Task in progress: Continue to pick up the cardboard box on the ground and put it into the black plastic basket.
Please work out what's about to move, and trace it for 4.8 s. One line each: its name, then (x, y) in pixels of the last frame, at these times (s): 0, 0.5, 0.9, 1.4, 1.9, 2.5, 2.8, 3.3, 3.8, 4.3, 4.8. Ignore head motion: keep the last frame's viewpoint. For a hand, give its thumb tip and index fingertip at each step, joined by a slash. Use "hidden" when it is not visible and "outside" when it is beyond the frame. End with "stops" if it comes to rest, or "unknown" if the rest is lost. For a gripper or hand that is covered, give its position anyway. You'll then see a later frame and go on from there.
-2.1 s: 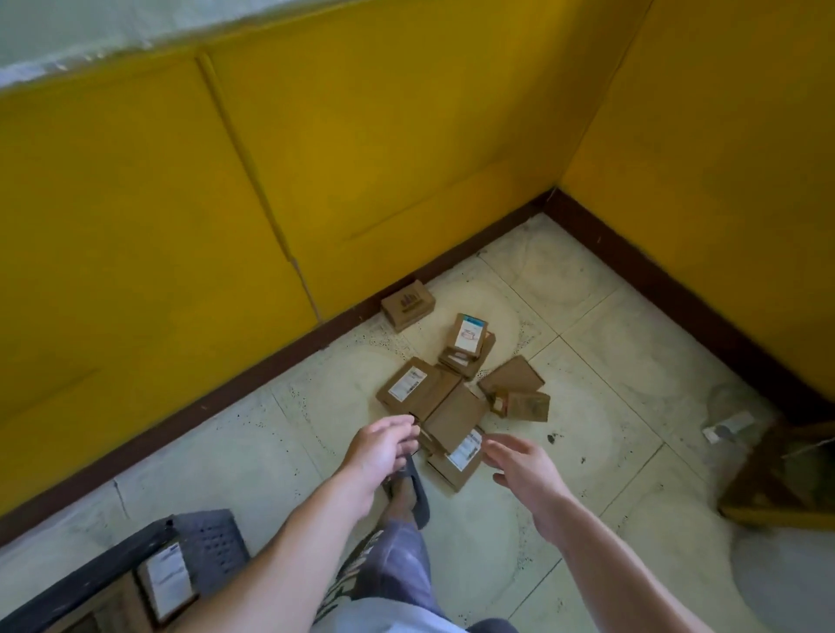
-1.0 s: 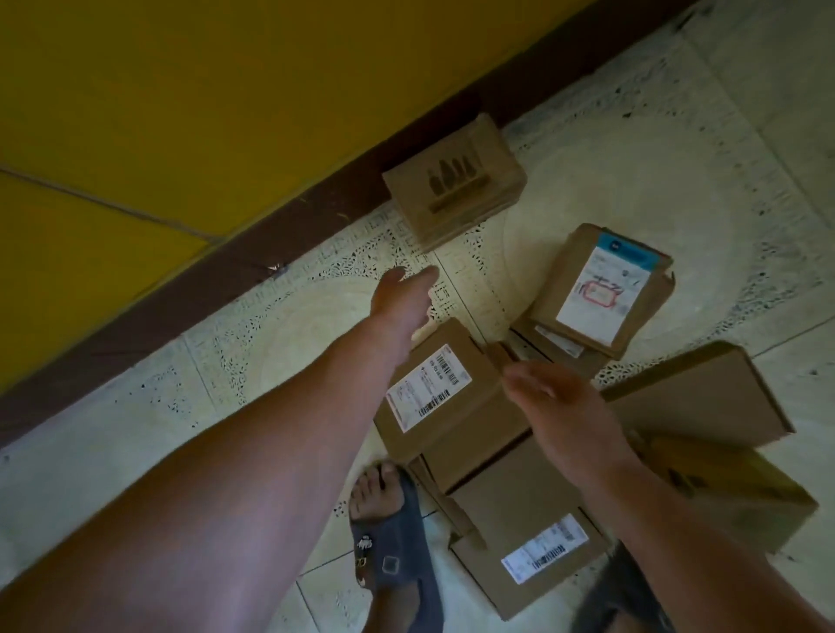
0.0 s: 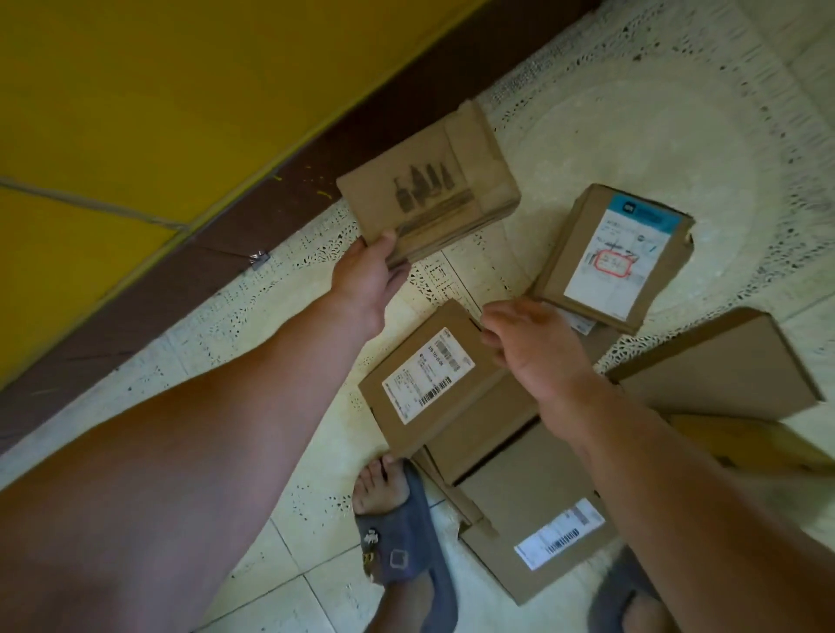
cardboard box with bottle print: (428, 185) (318, 435) hidden hidden hidden hidden hidden outside outside outside outside
left hand: (391, 231)/(388, 232) (183, 584)/(211, 529) unknown

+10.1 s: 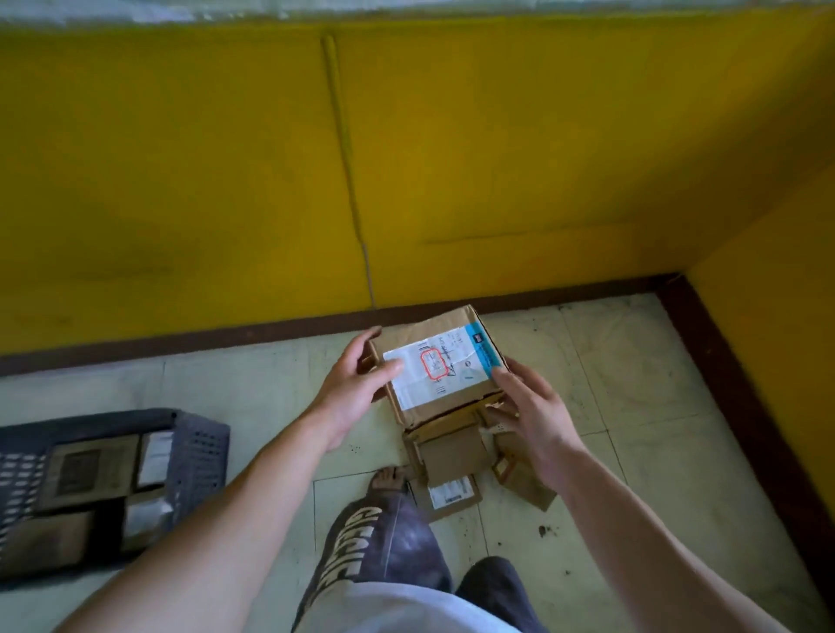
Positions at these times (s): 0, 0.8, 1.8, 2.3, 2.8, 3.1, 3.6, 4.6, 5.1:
cardboard box with blue and white label: (438, 365) outside outside (54, 527) (121, 517) (128, 523) (90, 521) hidden hidden
left hand: (405, 362)/(385, 328) outside outside (17, 541)/(25, 536) (92, 535)/(108, 523) (100, 536)/(117, 523) (68, 531)/(86, 521) outside outside
right hand: (494, 371)/(496, 360) outside outside (76, 536)/(78, 527) (130, 521)/(147, 510) (132, 528)/(147, 520) (101, 522)/(107, 521) outside outside

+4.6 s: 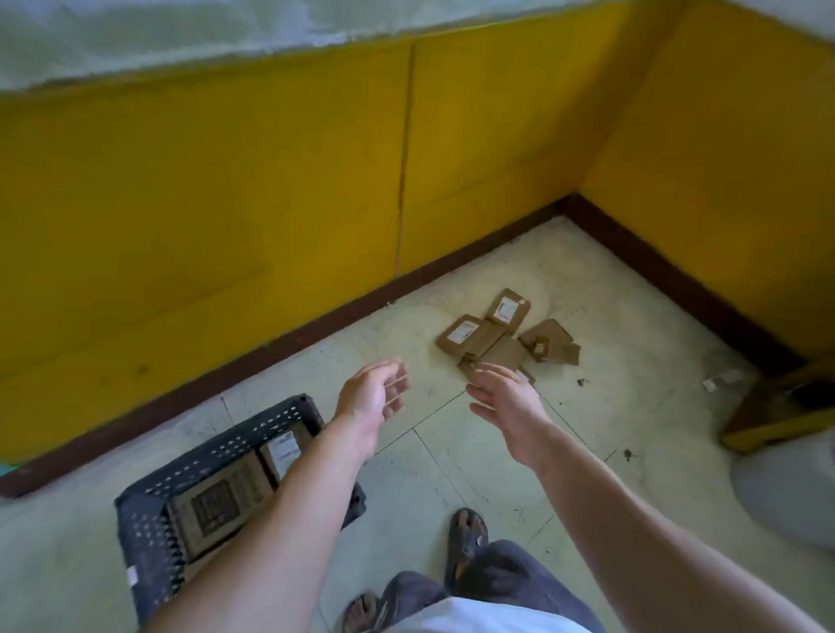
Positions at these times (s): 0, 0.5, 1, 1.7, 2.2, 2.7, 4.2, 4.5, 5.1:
cardboard box with yellow tape: (558, 352) (558, 352) (558, 352) (558, 352) (554, 349) (574, 326) (570, 375) (512, 440) (285, 441)
left hand: (392, 371)/(404, 362) (623, 327)/(626, 326) (644, 297)/(646, 296) (586, 313)/(583, 314) (552, 338)/(546, 342) (571, 315)/(565, 319) (612, 416)/(616, 386) (543, 491)/(540, 460) (269, 494)/(258, 475)
right hand: (475, 376)/(471, 366) (700, 356)/(687, 352) (703, 306)/(691, 309) (614, 313)/(610, 320) (578, 340)/(577, 345) (594, 318)/(594, 317) (589, 325)/(578, 330) (533, 380)/(524, 385) (319, 382)/(310, 386)

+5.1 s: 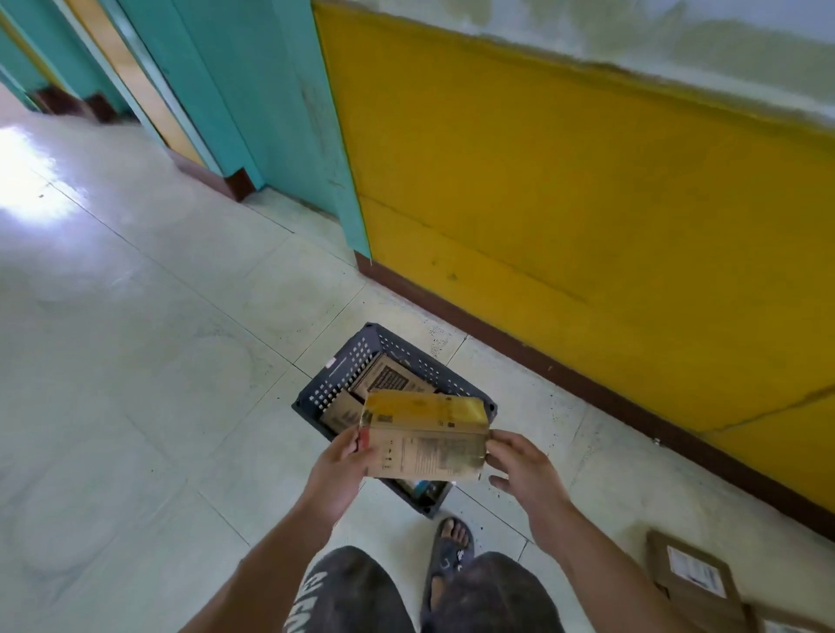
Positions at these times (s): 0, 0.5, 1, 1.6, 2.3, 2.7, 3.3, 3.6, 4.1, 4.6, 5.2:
cardboard box with yellow tape: (425, 436) (398, 400) (420, 417) (439, 426) (434, 445) (433, 434) (422, 423) stops
left hand: (374, 451)/(386, 431) (351, 373)/(364, 371) (396, 395)/(403, 391) (423, 404)/(426, 401) (414, 419)/(422, 409) (418, 410)/(420, 405) (481, 410)/(490, 410) (546, 509)/(559, 510) outside outside (740, 630)/(730, 622)
right hand: (491, 442)/(483, 433) (425, 398)/(418, 393) (438, 411)/(435, 408) (452, 415)/(454, 416) (438, 433)/(441, 430) (449, 419)/(450, 417) (579, 494)/(580, 487) outside outside outside outside

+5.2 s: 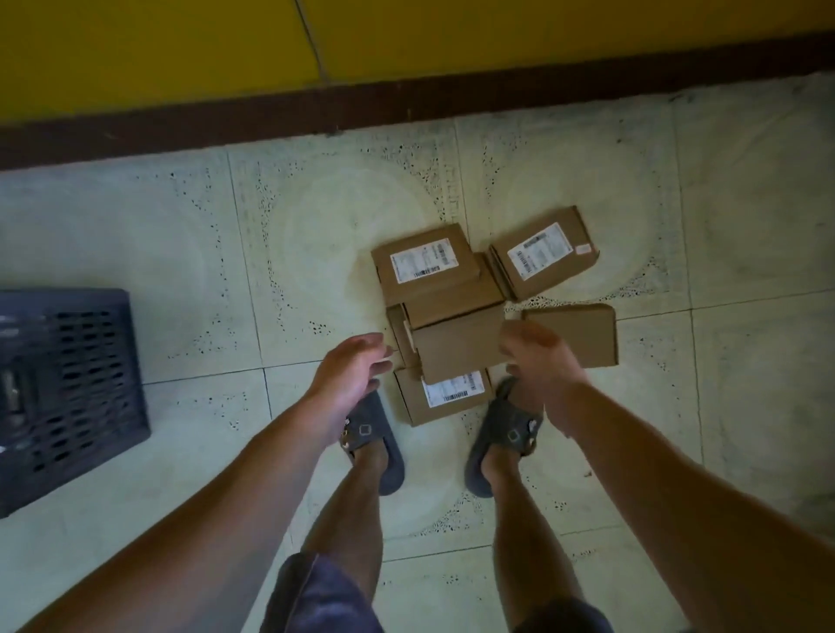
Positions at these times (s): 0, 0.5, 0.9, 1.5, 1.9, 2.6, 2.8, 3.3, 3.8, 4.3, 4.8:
flat cardboard box with white shipping label: (424, 262) (424, 258) (435, 247) (432, 256) (432, 247) outside hidden hidden hidden outside outside
left hand: (384, 345)/(387, 335) (396, 305)/(394, 303) (403, 296)/(404, 300) (398, 290)/(402, 286) (349, 298)/(358, 260) unknown
right hand: (502, 334)/(498, 331) (469, 282)/(470, 273) (478, 276)/(476, 261) (478, 288)/(472, 281) (519, 324)/(504, 292) unknown

